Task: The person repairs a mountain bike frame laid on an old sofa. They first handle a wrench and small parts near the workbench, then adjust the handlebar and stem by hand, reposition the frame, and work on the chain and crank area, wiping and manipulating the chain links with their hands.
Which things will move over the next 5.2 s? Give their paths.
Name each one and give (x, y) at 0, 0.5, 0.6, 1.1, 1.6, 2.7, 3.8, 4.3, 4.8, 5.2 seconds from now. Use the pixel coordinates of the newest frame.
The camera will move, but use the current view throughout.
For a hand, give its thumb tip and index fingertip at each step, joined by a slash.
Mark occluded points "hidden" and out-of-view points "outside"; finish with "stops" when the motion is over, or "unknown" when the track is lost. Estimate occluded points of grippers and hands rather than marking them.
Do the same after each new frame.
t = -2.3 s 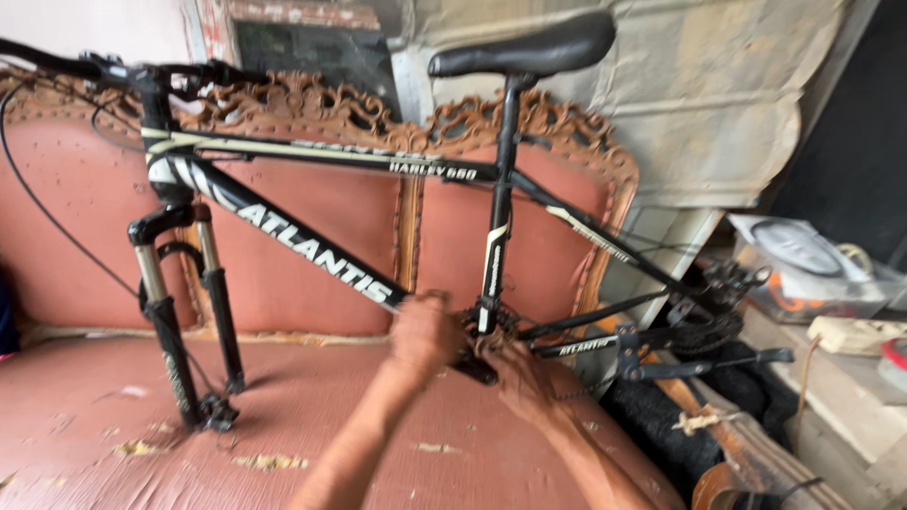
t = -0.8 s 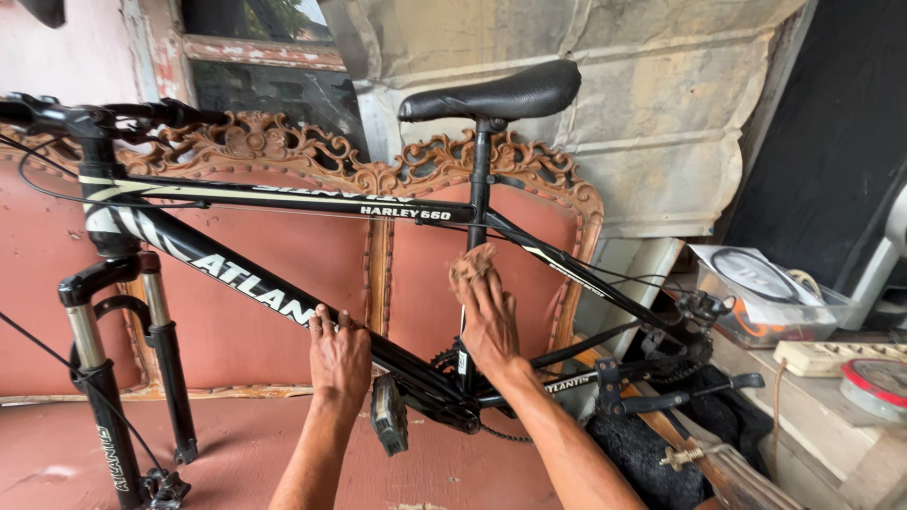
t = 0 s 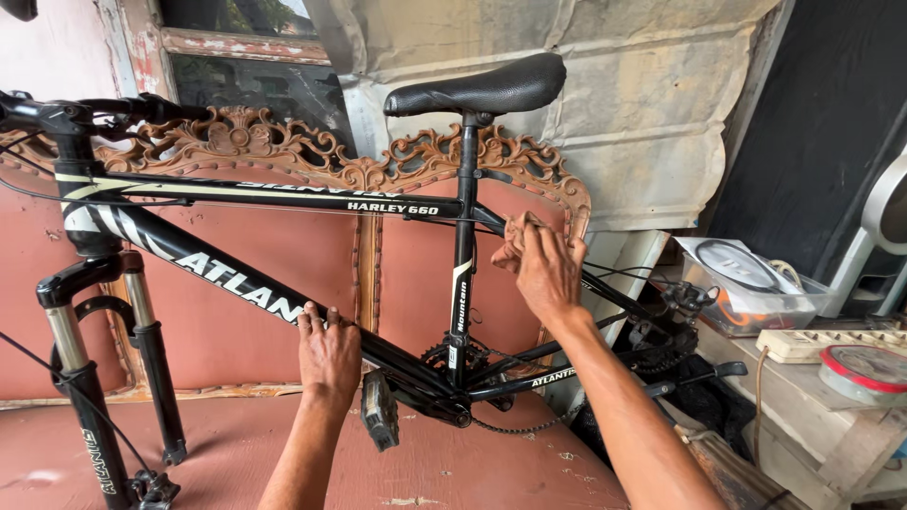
small brown cleaning rag: (516, 242) (545, 244) (557, 254) (619, 303) (645, 318) (508, 362) (481, 391) (572, 334) (533, 359) (503, 377)
left hand: (342, 349)/(340, 336) (345, 348)/(341, 328) (345, 349)/(341, 329) (343, 352)/(341, 327) (345, 343)/(339, 324) (345, 355)/(336, 323) (348, 360)/(337, 323) (367, 377)/(348, 341) (349, 349)/(345, 338) (346, 346)/(349, 318)
right hand: (520, 251)/(525, 219) (551, 271)/(541, 248) (564, 281)/(556, 262) (627, 315)/(626, 288) (647, 333)/(646, 311) (508, 374)/(500, 375) (491, 406)/(479, 394) (575, 345)/(567, 331) (514, 349)/(505, 339) (518, 376)/(507, 366)

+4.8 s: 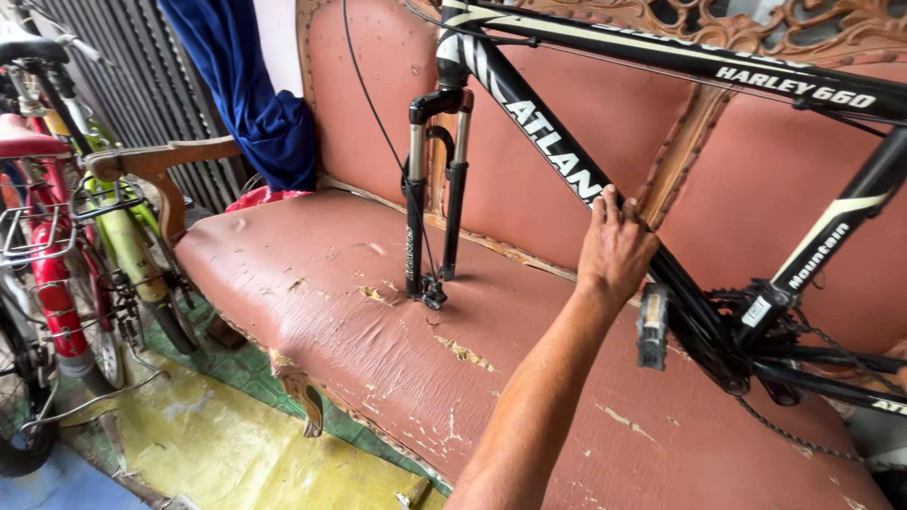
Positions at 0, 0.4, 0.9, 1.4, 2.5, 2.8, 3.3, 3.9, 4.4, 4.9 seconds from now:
small brown cleaning rag: (897, 369) (820, 367) (838, 380) (803, 354) outside outside outside outside outside outside
left hand: (636, 247)/(634, 233) (635, 242)/(649, 213) (635, 256)/(649, 198) (620, 254)/(622, 214) (626, 250)/(626, 212) (624, 251)/(619, 216) (621, 251)/(619, 215) (626, 251)/(622, 213) (620, 251)/(622, 212) (619, 251)/(619, 216)
right hand: (863, 342)/(851, 322) (849, 377)/(834, 356) (844, 393)/(830, 370) (818, 374)/(810, 343) outside outside outside outside outside outside

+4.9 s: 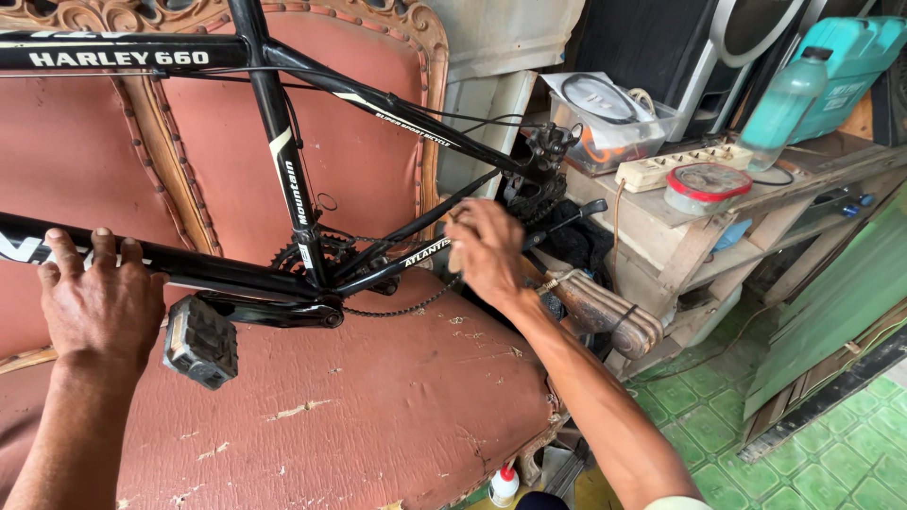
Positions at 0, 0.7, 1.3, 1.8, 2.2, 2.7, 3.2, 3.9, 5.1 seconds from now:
small brown cleaning rag: (465, 229) (539, 196) (489, 182) (490, 196) (485, 170) (464, 150) (379, 107) (415, 131) (412, 96)
right hand: (460, 240)/(451, 231) (536, 205)/(534, 181) (492, 196)/(485, 183) (491, 160)/(495, 148) (485, 169)/(481, 168) (462, 145)/(472, 130) (388, 143)/(382, 96) (427, 149)/(417, 117) (403, 55)/(385, 63)

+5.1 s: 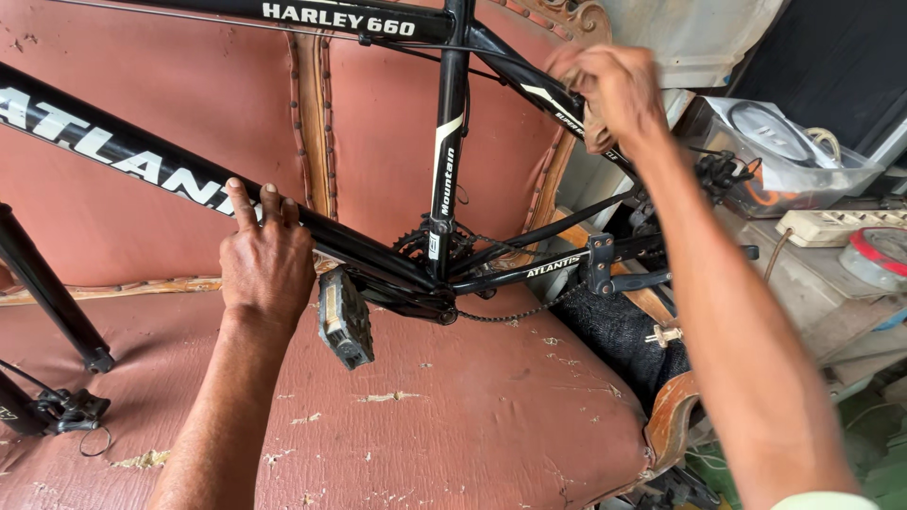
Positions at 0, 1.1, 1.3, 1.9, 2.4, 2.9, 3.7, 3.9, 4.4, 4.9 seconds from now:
small brown cleaning rag: (588, 99) (684, 140) (675, 148) (651, 181) (729, 230) (711, 211) (704, 212) (728, 183) (718, 182) (711, 184)
left hand: (293, 248)/(282, 199) (300, 242)/(277, 198) (297, 241)/(276, 201) (290, 256)/(277, 236) (298, 249)/(260, 226) (282, 257)/(279, 237) (293, 240)/(249, 212) (294, 246)/(257, 211) (301, 240)/(264, 204) (456, 267)/(453, 273)
right hand: (593, 54)/(567, 60) (691, 114)/(683, 113) (697, 147)/(678, 139) (625, 199)/(660, 170) (718, 245)/(738, 215) (704, 236)/(706, 202) (706, 225)/(690, 207) (724, 204)/(711, 176) (724, 212)/(711, 181) (718, 214)/(697, 189)

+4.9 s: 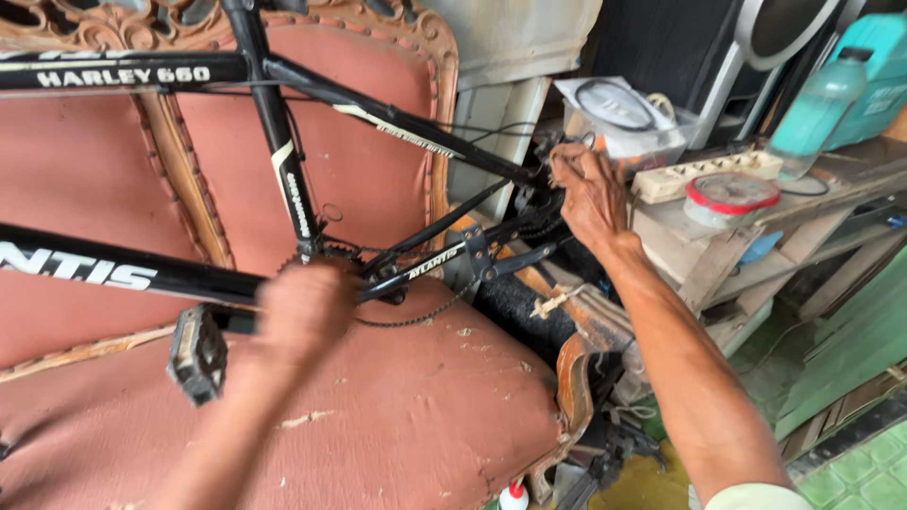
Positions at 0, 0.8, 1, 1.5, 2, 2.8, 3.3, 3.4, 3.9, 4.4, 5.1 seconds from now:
small brown cleaning rag: (564, 162) (583, 153) (576, 156) (568, 156) (570, 164) (569, 161) (578, 150) (579, 152) (581, 160) (555, 198) (564, 189)
left hand: (338, 282)/(339, 288) (390, 290)/(390, 287) (390, 286)/(390, 284) (393, 289)/(392, 282) (395, 289)/(393, 285) (400, 286)/(393, 282) (395, 291)/(392, 284) (394, 290)/(392, 282) (400, 286)/(393, 276) (392, 291)/(390, 280) (391, 293)/(388, 277)
right hand: (576, 187)/(554, 168) (595, 174)/(574, 158) (583, 162)/(567, 148) (582, 189)/(562, 164) (579, 191)/(557, 173) (586, 187)/(562, 163) (587, 164)/(569, 138) (594, 172)/(578, 148) (588, 179)/(570, 153) (562, 186)/(553, 155) (566, 208)/(566, 170)

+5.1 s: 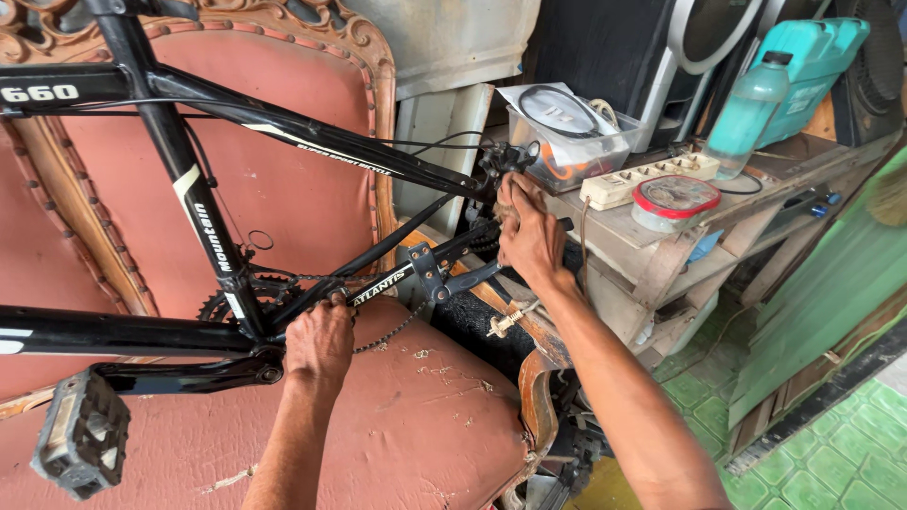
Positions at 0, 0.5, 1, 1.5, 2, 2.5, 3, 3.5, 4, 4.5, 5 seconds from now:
small brown cleaning rag: (512, 198) (526, 207) (526, 219) (519, 196) (530, 213) (521, 253) (510, 256) (481, 240) (479, 235) (428, 271) (431, 285)
right hand: (515, 218)/(512, 179) (536, 201)/(520, 198) (533, 205)/(516, 196) (529, 202)/(515, 179) (534, 212)/(519, 202) (515, 237)/(503, 238) (517, 241)/(506, 248) (488, 249)/(467, 241) (486, 252)/(466, 241) (436, 289)/(415, 273) (442, 308)/(418, 290)

